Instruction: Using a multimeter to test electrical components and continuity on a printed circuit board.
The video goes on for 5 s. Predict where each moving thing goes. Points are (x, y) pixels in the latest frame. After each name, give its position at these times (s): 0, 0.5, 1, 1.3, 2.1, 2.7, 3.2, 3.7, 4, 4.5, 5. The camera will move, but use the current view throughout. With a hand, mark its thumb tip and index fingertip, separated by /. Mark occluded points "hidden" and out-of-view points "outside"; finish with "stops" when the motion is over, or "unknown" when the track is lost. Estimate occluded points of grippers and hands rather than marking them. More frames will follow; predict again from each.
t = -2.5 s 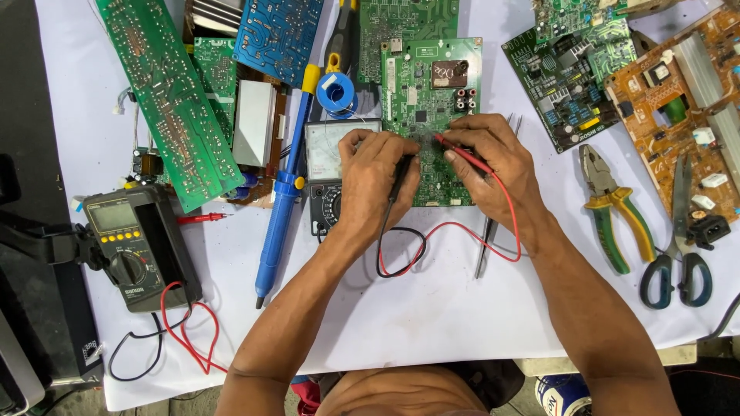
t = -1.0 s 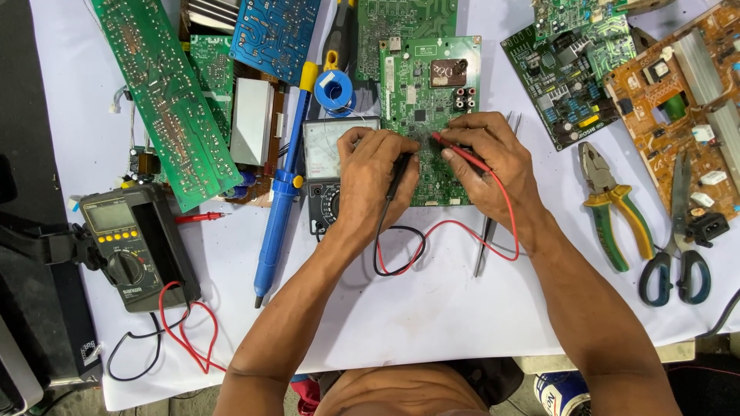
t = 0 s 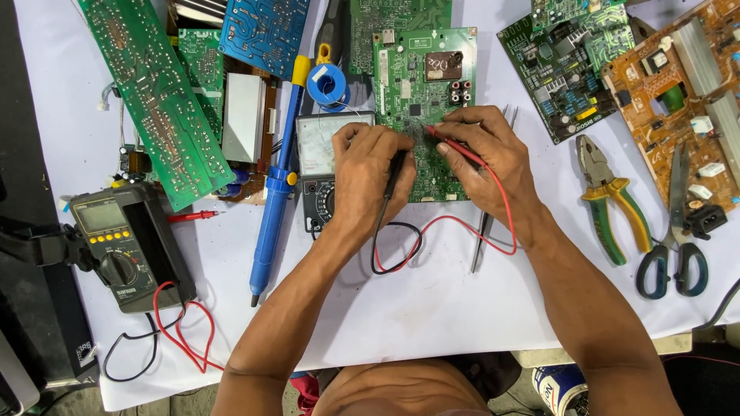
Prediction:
red multimeter probe: (460, 148) (460, 154) (457, 153) (455, 154) (454, 162) (453, 161) (453, 162) (458, 154) stops
right hand: (443, 140)/(435, 124) (441, 148)/(434, 135) (437, 147)/(428, 130) (435, 145)/(426, 126) (432, 151)/(425, 137) (431, 151)/(424, 140) (430, 153)/(426, 144) (440, 145)/(433, 133) (447, 139)/(442, 126) (446, 142)/(441, 130) (442, 148)/(439, 136)

